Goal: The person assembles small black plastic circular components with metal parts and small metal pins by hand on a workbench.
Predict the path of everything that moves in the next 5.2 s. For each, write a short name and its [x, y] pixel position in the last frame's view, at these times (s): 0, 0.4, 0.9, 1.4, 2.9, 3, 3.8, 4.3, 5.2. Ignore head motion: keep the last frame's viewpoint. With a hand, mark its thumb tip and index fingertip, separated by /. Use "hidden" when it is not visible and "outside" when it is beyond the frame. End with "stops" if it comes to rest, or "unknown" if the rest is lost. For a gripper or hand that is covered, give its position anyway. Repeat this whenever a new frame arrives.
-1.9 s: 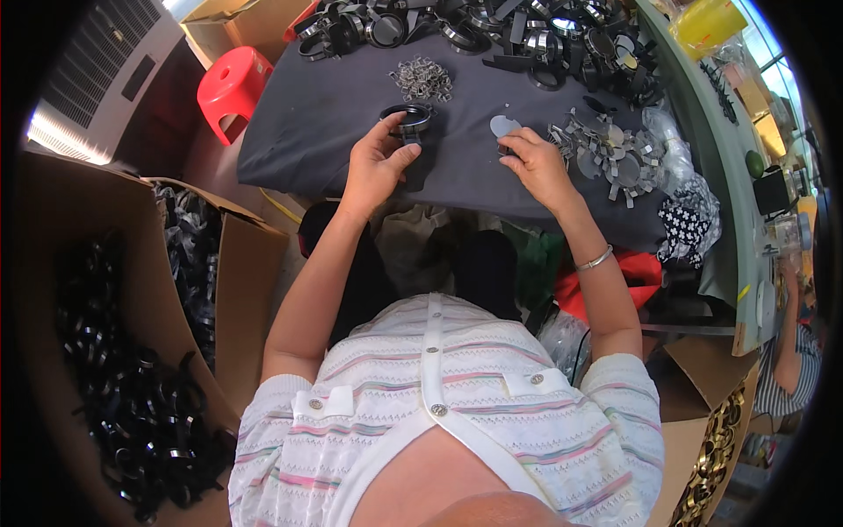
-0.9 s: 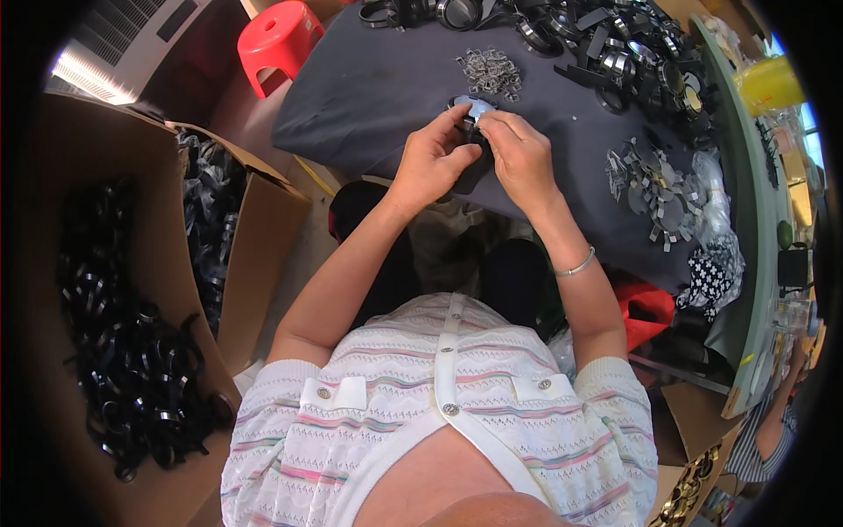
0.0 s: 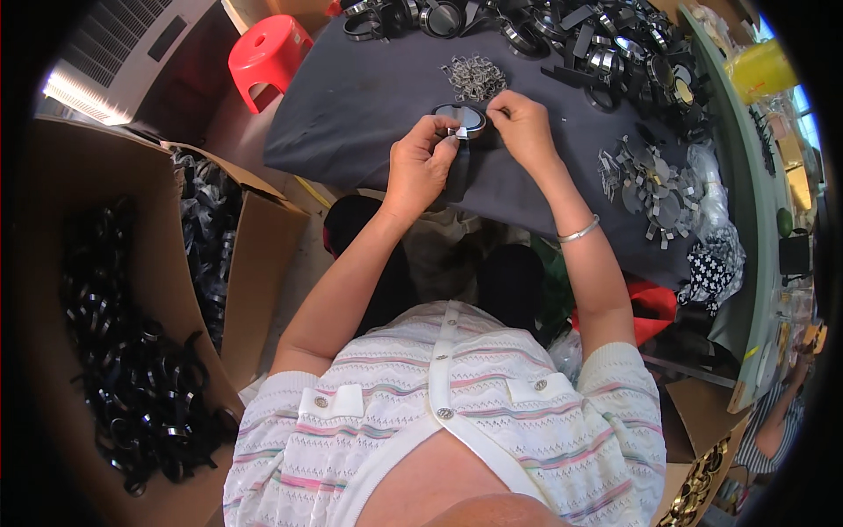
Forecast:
small flat black tool: hidden hidden [507, 148] hidden hidden hidden hidden [550, 131] [490, 143]
small metal spring: hidden [516, 150] [478, 143] [465, 132] hidden hidden hidden hidden hidden
thin metal pin: hidden hidden hidden hidden hidden hidden hidden [523, 135] [461, 134]
right hand: [491, 113]/[489, 106] [518, 147]/[519, 143] [487, 146]/[491, 139] [472, 140]/[479, 137] [621, 136]/[620, 136] [619, 139]/[620, 142] [597, 131]/[595, 132] [525, 132]/[527, 126] [467, 138]/[468, 139]

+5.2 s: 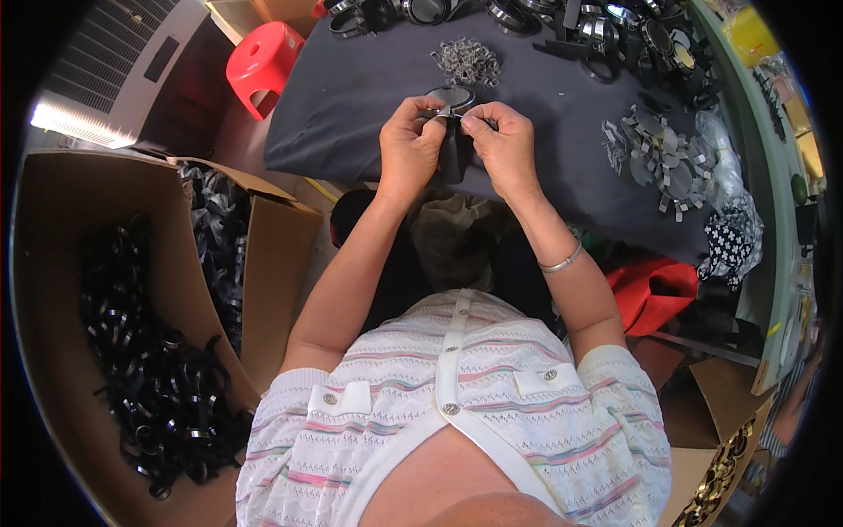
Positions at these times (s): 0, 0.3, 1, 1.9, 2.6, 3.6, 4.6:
black plastic ring with handle: [450, 101] [451, 101] [454, 112] [461, 111] [434, 113] hidden hidden
round metal lid with tab: [450, 96] [452, 96] [454, 104] [461, 107] [430, 108] hidden hidden
small flat black tool: [489, 124] [489, 122] hidden [512, 108] hidden [500, 113] [548, 74]
left hand: [440, 117]/[442, 109] [442, 116]/[444, 108] [447, 128]/[455, 117] [437, 115]/[432, 118] [436, 133]/[422, 120] outside [177, 339]/[176, 341]
right hand: [465, 121]/[465, 122] [464, 117]/[467, 119] [465, 131]/[481, 115] [511, 118]/[500, 104] [442, 122]/[442, 107] [502, 115]/[511, 112] [535, 81]/[536, 64]

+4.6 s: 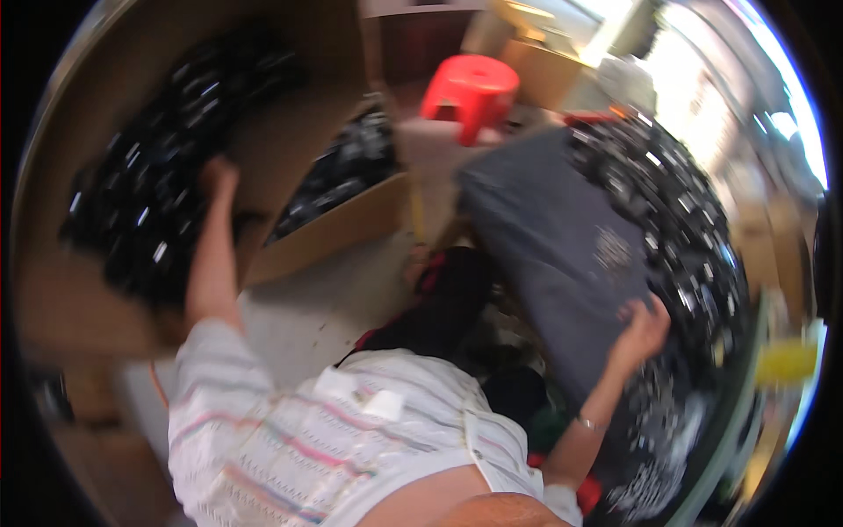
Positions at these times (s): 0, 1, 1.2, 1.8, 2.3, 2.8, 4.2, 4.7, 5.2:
round metal lid with tab: hidden hidden hidden hidden [621, 277] [602, 272] stops
small flat black tool: [651, 306] [573, 309] hidden hidden hidden hidden hidden hidden [609, 309]
small metal spring: hidden hidden hidden hidden hidden hidden [615, 320] [611, 314] [595, 294]
left hand: [227, 163]/[223, 163] [586, 287]/[590, 262] [578, 290]/[588, 266] [581, 288]/[590, 260] [581, 299]/[593, 253] [583, 299]/[596, 274] [584, 282]/[591, 278] stops
right hand: [641, 302]/[650, 295] [561, 300]/[566, 306] [598, 322]/[602, 316] [656, 380]/[656, 379] [627, 297]/[631, 294] [594, 294]/[599, 287] [622, 316]/[621, 313] [613, 323]/[614, 316] [600, 297]/[606, 298]

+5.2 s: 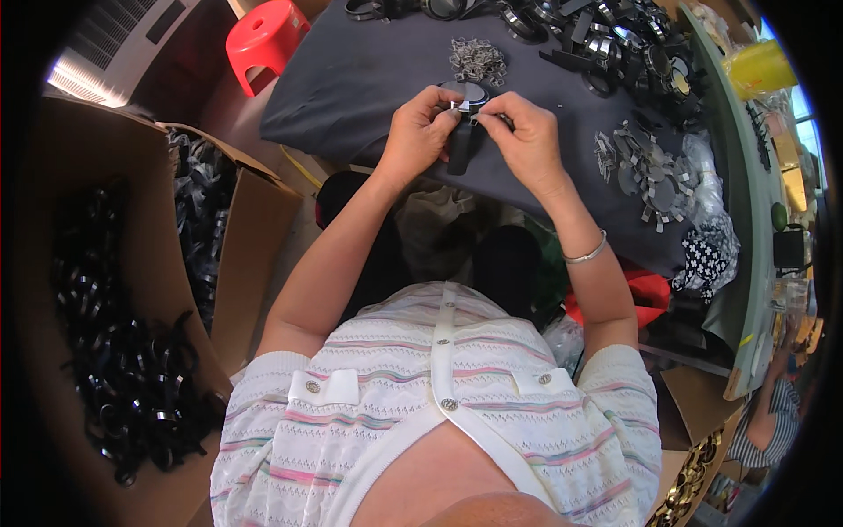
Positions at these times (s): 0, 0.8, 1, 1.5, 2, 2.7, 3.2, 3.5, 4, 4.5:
small flat black tool: [504, 120] hidden hidden hidden [494, 124] hidden hidden hidden hidden [488, 112]
left hand: [456, 114]/[462, 105] [457, 116]/[462, 105] [451, 116]/[458, 105] [456, 116]/[460, 107] [451, 116]/[457, 105] [448, 115]/[454, 106] [450, 113]/[458, 105] [447, 114]/[454, 103] [435, 103]/[430, 102] [432, 105]/[426, 107]
right hand: [484, 116]/[490, 112] [479, 117]/[483, 113] [572, 119]/[570, 116] [600, 135]/[601, 135] [478, 121]/[477, 114] [479, 109]/[477, 99] [471, 114]/[481, 94] [470, 111]/[489, 85] [550, 120]/[536, 107] [477, 126]/[476, 107]

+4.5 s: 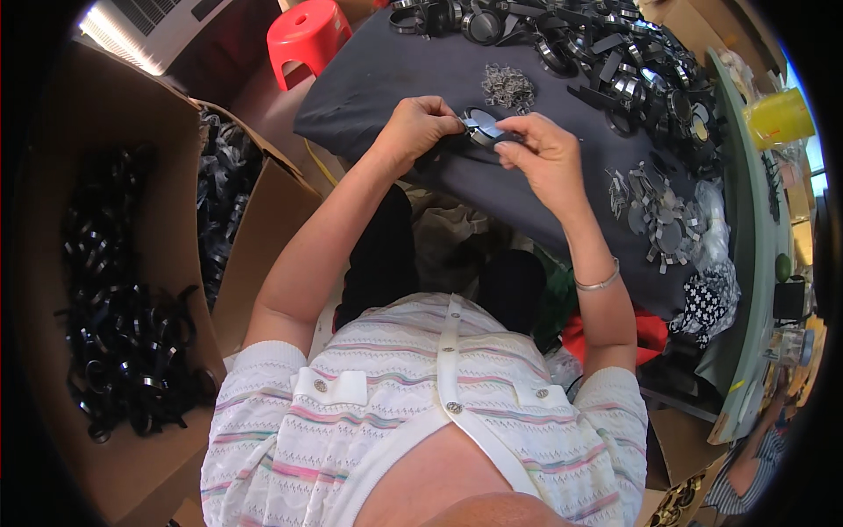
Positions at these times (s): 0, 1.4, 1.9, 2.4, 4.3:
black plastic ring with handle: [481, 129] [503, 82] outside hidden hidden
round metal lid with tab: [483, 124] [505, 78] hidden hidden hidden
small flat black tool: [511, 137] [548, 137] [543, 147] [580, 136] [579, 154]
left hand: [459, 124]/[454, 125] [471, 69]/[467, 70] outside [193, 172]/[189, 166] [151, 205]/[153, 216]
right hand: [499, 148]/[501, 131] [541, 136]/[548, 141] [535, 145]/[547, 146] [567, 129]/[567, 125] [588, 132]/[583, 130]

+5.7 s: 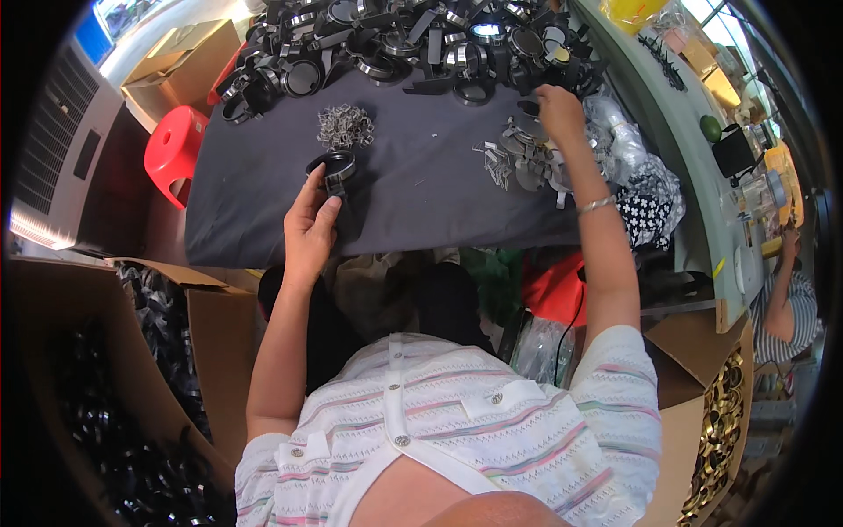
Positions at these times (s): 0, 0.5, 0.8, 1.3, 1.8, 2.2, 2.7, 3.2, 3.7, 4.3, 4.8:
round metal lid with tab: hidden hidden [503, 97] [337, 161] [332, 165] [336, 165] [332, 164] [334, 166] [342, 165] stops
small metal spring: hidden hidden hidden hidden hidden hidden hidden hidden [377, 132] [404, 126] [396, 135]
left hand: [338, 200]/[321, 166] [340, 201]/[325, 168] [343, 200]/[323, 166] [356, 199]/[324, 154] [358, 199]/[341, 163] [357, 197]/[330, 160] [353, 198]/[344, 170] [342, 192]/[341, 178] stops
right hand: [540, 98]/[534, 91] [559, 108]/[557, 107] [532, 108]/[533, 104] [357, 171]/[359, 165] [359, 181]/[354, 175] [360, 180]/[355, 178] [352, 182]/[356, 175] [345, 187]/[350, 179] [382, 129]/[383, 123] [409, 124]/[405, 117] [400, 130]/[399, 128]

